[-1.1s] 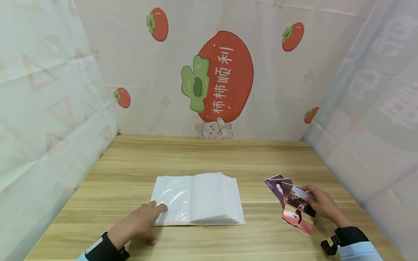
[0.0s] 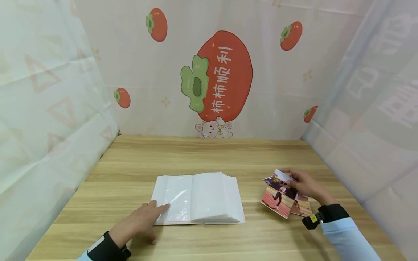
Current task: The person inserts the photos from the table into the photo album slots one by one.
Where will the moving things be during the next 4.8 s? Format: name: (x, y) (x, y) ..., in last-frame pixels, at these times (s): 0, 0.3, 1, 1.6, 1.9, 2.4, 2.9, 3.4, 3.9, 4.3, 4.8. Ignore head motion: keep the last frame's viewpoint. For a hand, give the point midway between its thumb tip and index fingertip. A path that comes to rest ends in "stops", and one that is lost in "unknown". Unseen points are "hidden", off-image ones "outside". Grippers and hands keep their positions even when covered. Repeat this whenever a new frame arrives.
photo of runner in dark trousers on red track: (280, 194) (264, 187) (239, 169) (217, 162) (210, 160) (201, 158) (197, 158) (196, 161) (192, 162) (192, 159) (190, 165)
left hand: (157, 226) (158, 227) (157, 226) (158, 226) (161, 223) (164, 218) stops
right hand: (281, 176) (266, 170) (245, 160) (227, 157) (220, 158) (211, 156) (206, 156) (204, 158) (201, 159) (201, 158) (197, 155)

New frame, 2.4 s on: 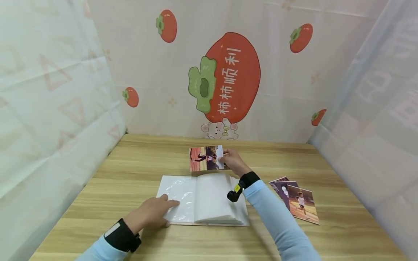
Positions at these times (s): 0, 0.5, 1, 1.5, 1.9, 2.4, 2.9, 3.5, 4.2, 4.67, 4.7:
photo of runner in dark trousers on red track: (207, 159) (203, 159) (202, 161) (198, 163) (197, 159) (195, 165) (194, 164) (187, 163) stops
left hand: (169, 217) (170, 213) (170, 214) (170, 214) (170, 215) (170, 215) (169, 216) (169, 215) (163, 225) stops
right hand: (216, 157) (211, 157) (210, 159) (206, 160) (207, 158) (203, 156) (200, 157) (194, 157) (193, 155) stops

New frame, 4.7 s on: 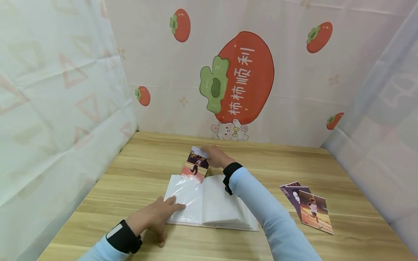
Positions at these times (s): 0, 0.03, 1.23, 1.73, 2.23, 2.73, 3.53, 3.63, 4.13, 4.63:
photo of runner in dark trousers on red track: (195, 165) (195, 165) (193, 175) (191, 180) (189, 185) (188, 190) (186, 193) (186, 194) stops
right hand: (201, 155) (201, 155) (198, 166) (197, 170) (195, 174) (194, 178) (191, 182) (191, 182) (189, 187) (190, 187)

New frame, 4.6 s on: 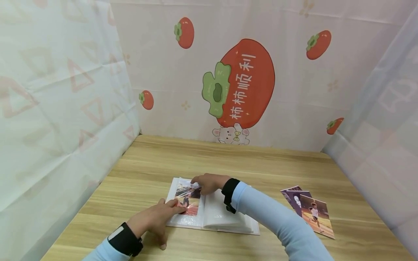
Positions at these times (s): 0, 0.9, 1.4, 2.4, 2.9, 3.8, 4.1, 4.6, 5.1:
left hand: (174, 230) (174, 230) (174, 230) (176, 230) (179, 229) (202, 235) stops
right hand: (192, 189) (216, 189) (230, 201) unknown

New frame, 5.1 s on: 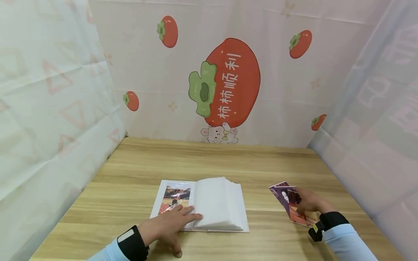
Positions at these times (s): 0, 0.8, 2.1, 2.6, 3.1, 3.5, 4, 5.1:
photo of child in white shirt on orange track: (302, 207) (296, 207) (293, 206) (289, 203) (283, 196) (273, 187) (258, 183) (232, 168)
right hand: (294, 203) (288, 203) (292, 193) (291, 189) (288, 183) (281, 176) (267, 172) (242, 164)

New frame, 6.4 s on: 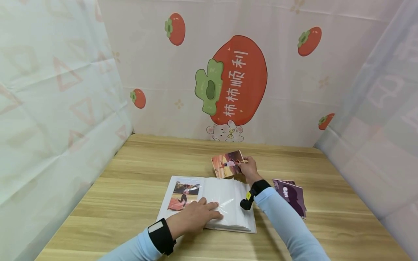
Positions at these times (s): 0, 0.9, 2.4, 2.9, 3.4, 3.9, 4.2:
photo of child in white shirt on orange track: (229, 165) (227, 168) (223, 171) (222, 174) (222, 182) (222, 186) (221, 188)
right hand: (238, 162) (234, 158) (226, 158) (228, 162) (226, 168) (224, 171) (224, 173)

